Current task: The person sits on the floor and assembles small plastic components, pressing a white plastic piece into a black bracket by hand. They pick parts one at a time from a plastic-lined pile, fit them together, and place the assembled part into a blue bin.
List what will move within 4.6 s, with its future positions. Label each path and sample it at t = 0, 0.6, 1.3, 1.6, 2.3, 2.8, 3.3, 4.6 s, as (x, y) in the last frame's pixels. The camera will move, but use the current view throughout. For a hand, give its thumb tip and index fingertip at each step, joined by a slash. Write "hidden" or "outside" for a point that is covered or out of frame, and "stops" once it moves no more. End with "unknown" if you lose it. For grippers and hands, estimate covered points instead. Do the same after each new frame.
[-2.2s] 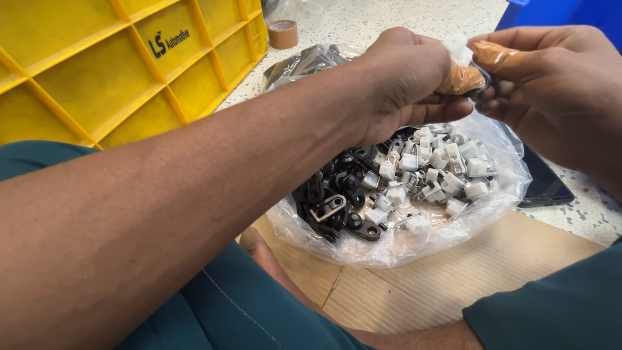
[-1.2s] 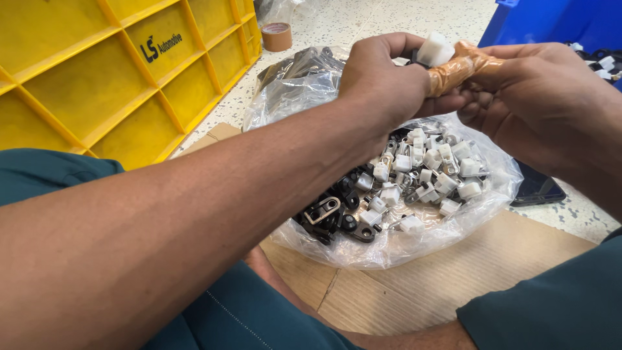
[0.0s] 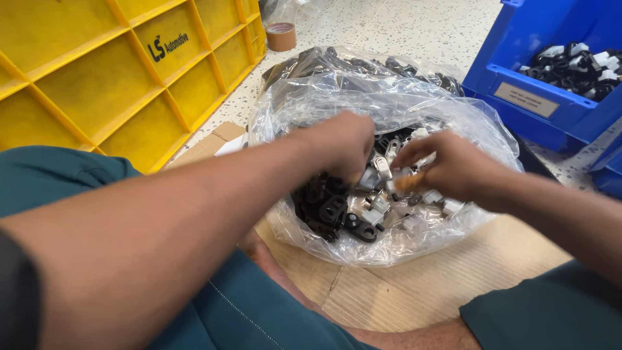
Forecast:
black plastic bracket: hidden (416, 60) (440, 44) (460, 57) (434, 76) (444, 95) (458, 80) hidden
white plastic piece with metal tab: hidden (447, 69) (454, 60) (457, 78) (445, 45) (447, 72) (471, 58) (420, 64)
left hand: (348, 171)/(358, 166) (419, 80)/(425, 73) (431, 65)/(423, 59) (425, 79)/(433, 57) (419, 68)/(430, 45) (437, 70)/(449, 81) (456, 50)/(466, 59) (436, 69)/(435, 83)
right hand: (394, 185)/(395, 171) (457, 77)/(450, 56) (473, 71)/(443, 63) (484, 65)/(462, 59) (464, 66)/(448, 62) (480, 46)/(454, 56) (478, 45)/(450, 47) (468, 61)/(442, 77)

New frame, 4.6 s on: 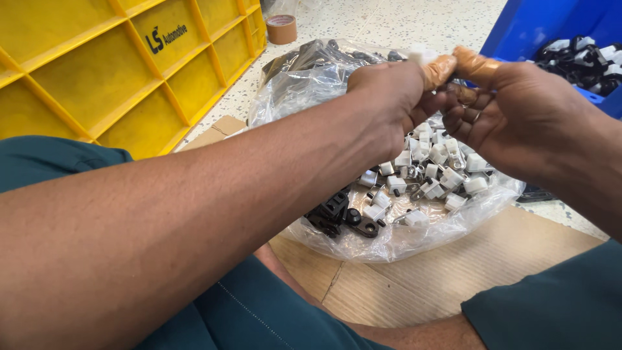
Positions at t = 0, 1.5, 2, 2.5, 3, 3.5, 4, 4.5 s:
black plastic bracket: (335, 204) (335, 204) (324, 210) (402, 74) (409, 64) (435, 43) (468, 47) (440, 64)
white plastic piece with metal tab: (382, 200) (382, 200) (388, 194) (447, 51) (432, 74) (455, 55) (461, 75) (463, 40)
left hand: (439, 62)/(438, 77) (384, 64)/(376, 67) (337, 194)/(350, 178) (402, 55)/(403, 69) (410, 69)/(412, 76) (423, 61)/(429, 57) (431, 40)/(438, 27) (425, 70)/(433, 54)
right hand: (472, 54)/(445, 71) (551, 28)/(534, 20) (387, 189)/(380, 178) (478, 50)/(465, 41) (453, 86)/(445, 66) (465, 65)/(457, 50) (481, 54)/(458, 53) (479, 52)/(472, 38)

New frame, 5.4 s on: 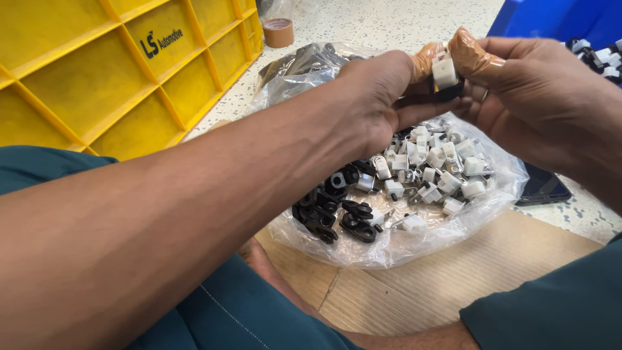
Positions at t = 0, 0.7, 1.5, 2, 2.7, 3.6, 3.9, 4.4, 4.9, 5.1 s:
black plastic bracket: (447, 92) (473, 88) (470, 109) (409, 57) (473, 82) hidden hidden hidden hidden hidden
white plastic piece with metal tab: (444, 72) (486, 66) (484, 86) (428, 50) (460, 47) hidden hidden hidden hidden hidden
black plastic bracket: (357, 209) (357, 209) (357, 209) (357, 209) (357, 209) (357, 209) (363, 167) (374, 92) (410, 106) (418, 79)
white plastic piece with metal tab: (413, 224) (413, 224) (413, 224) (413, 224) (413, 224) (413, 224) (413, 224) (424, 169) (438, 98) (444, 90)
left hand: (436, 58)/(450, 68) (450, 56)/(455, 66) (469, 68)/(469, 82) (437, 72)/(427, 60) (458, 55)/(471, 66) (369, 165)/(391, 148) (364, 208)/(373, 193) (388, 77)/(386, 84) (406, 88)/(410, 103) (421, 82)/(430, 77)
right hand: (465, 47)/(442, 56) (478, 49)/(456, 43) (470, 35)/(445, 44) (469, 57)/(443, 65) (493, 31)/(473, 40) (520, 45)/(498, 46) (409, 213)/(417, 206) (420, 173)/(410, 158) (433, 118)/(429, 84) (442, 110)/(435, 84)

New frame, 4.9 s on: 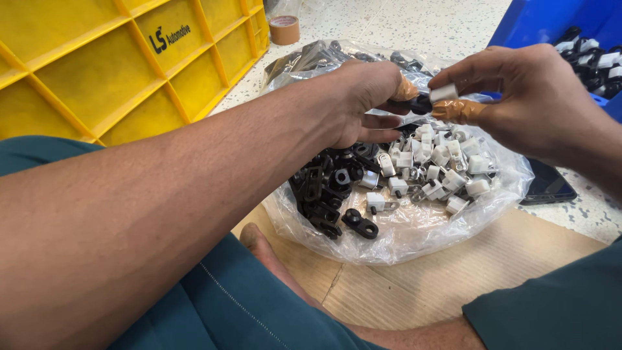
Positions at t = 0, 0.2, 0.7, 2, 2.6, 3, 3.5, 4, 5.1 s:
black plastic bracket: (416, 103) (424, 76) (461, 33) (456, 95) (472, 74) (481, 80) (476, 109) (414, 60) (475, 93)
white plastic piece with metal tab: (444, 95) (450, 88) (457, 73) (464, 74) (488, 51) (496, 57) (489, 89) (435, 55) (460, 54)
left hand: (412, 86)/(416, 101) (427, 80)/(436, 75) (445, 57)/(444, 43) (455, 66)/(454, 79) (458, 42)/(467, 53) (476, 37)/(483, 56) (478, 71)/(481, 85) (449, 68)/(443, 67) (467, 70)/(472, 84)
right hand: (439, 116)/(435, 82) (447, 108)/(441, 83) (471, 50)/(439, 57) (491, 53)/(463, 51) (496, 50)/(467, 34) (497, 32)/(468, 25) (492, 39)/(466, 46) (478, 57)/(450, 61) (477, 47)/(456, 43)

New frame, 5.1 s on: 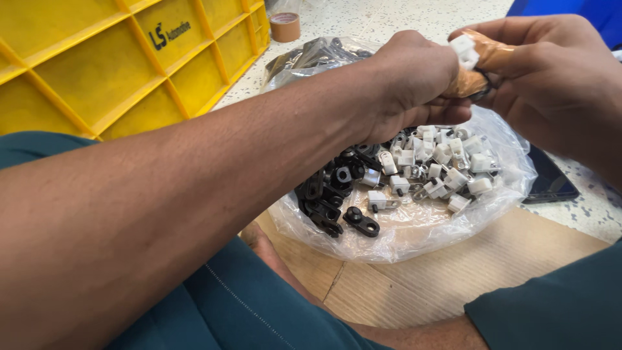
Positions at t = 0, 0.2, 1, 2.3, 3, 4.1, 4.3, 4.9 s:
black plastic bracket: (362, 222) (362, 222) hidden (444, 21) (461, 24) (452, 79) (463, 63) (483, 67)
white plastic piece with metal tab: (377, 200) (377, 200) hidden (470, 24) (485, 7) (454, 56) (467, 39) (497, 41)
left hand: (470, 67)/(475, 82) (467, 69)/(474, 87) (371, 215)/(379, 211) (424, 37)/(437, 28) (426, 24)/(434, 44) (445, 49)/(458, 57) (447, 35)/(467, 45) (477, 36)/(481, 51)
right hand: (480, 45)/(458, 41) (480, 47)/(453, 72) (386, 217)/(384, 189) (468, 37)/(454, 24) (491, 26)/(473, 15) (490, 14)/(458, 33) (487, 28)/(456, 24) (500, 13)/(472, 14)

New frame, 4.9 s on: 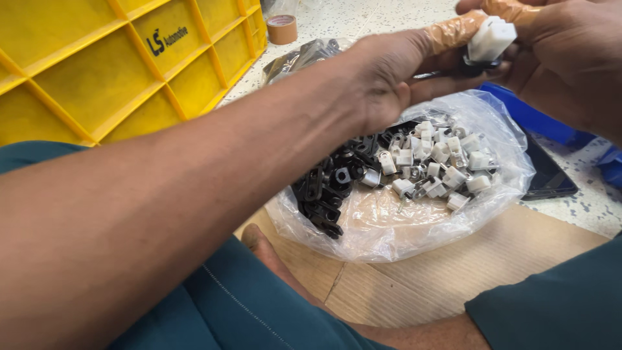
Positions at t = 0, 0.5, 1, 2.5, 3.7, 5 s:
black plastic bracket: (478, 65) (447, 63) (454, 65) hidden hidden hidden
white plastic piece with metal tab: (492, 39) (467, 42) hidden hidden hidden hidden
left hand: (472, 35)/(477, 49) (452, 21)/(454, 51) (446, 50)/(457, 60) (361, 102)/(360, 99) (374, 161)/(368, 150) (436, 125)/(448, 111)
right hand: (494, 11)/(467, 12) (469, 15)/(447, 33) (466, 32)/(454, 43) (533, 29)/(523, 22) (464, 222)/(463, 209) outside

